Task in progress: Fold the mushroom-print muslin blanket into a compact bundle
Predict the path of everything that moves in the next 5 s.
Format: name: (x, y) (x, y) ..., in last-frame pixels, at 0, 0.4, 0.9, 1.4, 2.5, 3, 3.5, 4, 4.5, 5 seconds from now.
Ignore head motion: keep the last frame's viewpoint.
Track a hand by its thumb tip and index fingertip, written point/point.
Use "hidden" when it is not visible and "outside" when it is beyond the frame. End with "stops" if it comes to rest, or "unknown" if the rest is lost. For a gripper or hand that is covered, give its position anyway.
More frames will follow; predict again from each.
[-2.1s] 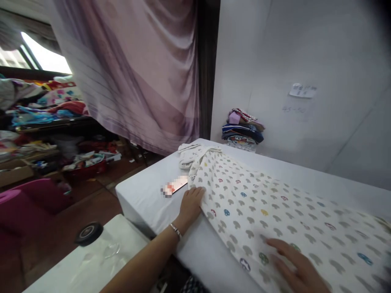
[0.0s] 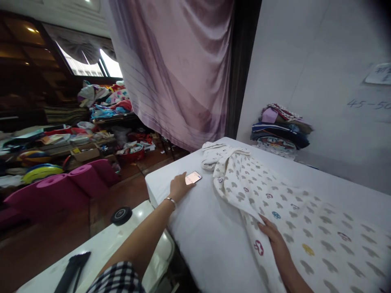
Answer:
mushroom-print muslin blanket: (301, 228) (303, 227) (303, 226) (293, 219) (288, 217) (289, 217) (280, 216) (251, 200) (259, 206) (275, 222)
smartphone with lit screen: (190, 180) (179, 178) stops
left hand: (194, 184)/(186, 173) (220, 171)/(223, 171) (220, 177)/(220, 175) (197, 162)/(200, 164) (189, 167)/(190, 165) (199, 166)/(194, 165) (201, 164)/(200, 162) (202, 159)/(199, 164) (200, 177)/(195, 181) (242, 173)/(242, 170)
right hand: (258, 223)/(254, 214) (250, 227)/(246, 216) (248, 227)/(242, 218) unknown

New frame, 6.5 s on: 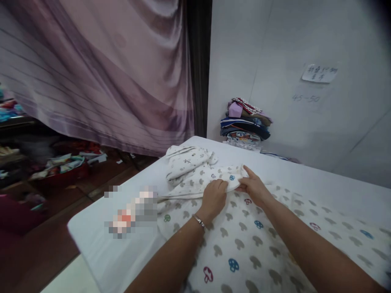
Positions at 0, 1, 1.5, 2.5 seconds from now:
mushroom-print muslin blanket: (266, 248) (264, 242) (263, 242) (220, 216)
left hand: (223, 193)/(228, 186) (200, 188)/(200, 190) (196, 197)/(198, 196) (166, 177)/(166, 182)
right hand: (238, 181)/(243, 167) (236, 162)/(240, 151) (235, 159)/(239, 148) (201, 146)/(208, 141)

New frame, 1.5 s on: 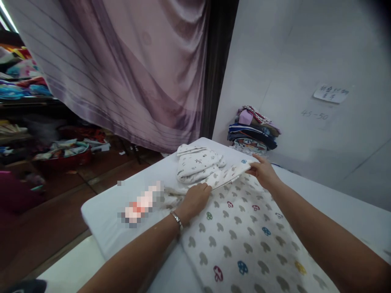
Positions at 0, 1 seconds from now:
mushroom-print muslin blanket: (274, 247) (228, 218)
left hand: (207, 196)/(209, 195) (179, 173)/(178, 178)
right hand: (249, 164)/(252, 154) (212, 148)/(219, 143)

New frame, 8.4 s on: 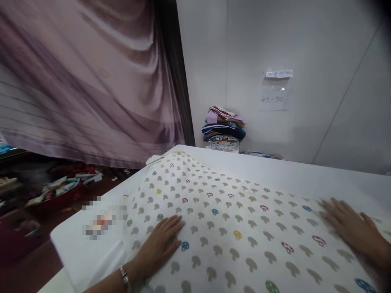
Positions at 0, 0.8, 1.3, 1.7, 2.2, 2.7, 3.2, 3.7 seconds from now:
mushroom-print muslin blanket: (241, 236) (239, 232) (240, 232) (239, 229) (238, 226) (239, 226) (236, 223) (237, 229)
left hand: (177, 242)/(184, 224) (218, 174)/(222, 173) (220, 168)/(222, 168) (213, 167)/(215, 168) (210, 165)/(213, 166) (201, 163)/(203, 164) (197, 166)/(199, 164) (204, 167)/(204, 163)
right hand: (319, 216)/(314, 204) (277, 189)/(275, 189) (276, 183)/(276, 187) (275, 185)/(275, 187) (275, 185)/(275, 187) (268, 186)/(268, 184) (260, 201)/(261, 192) (258, 197)/(260, 189)

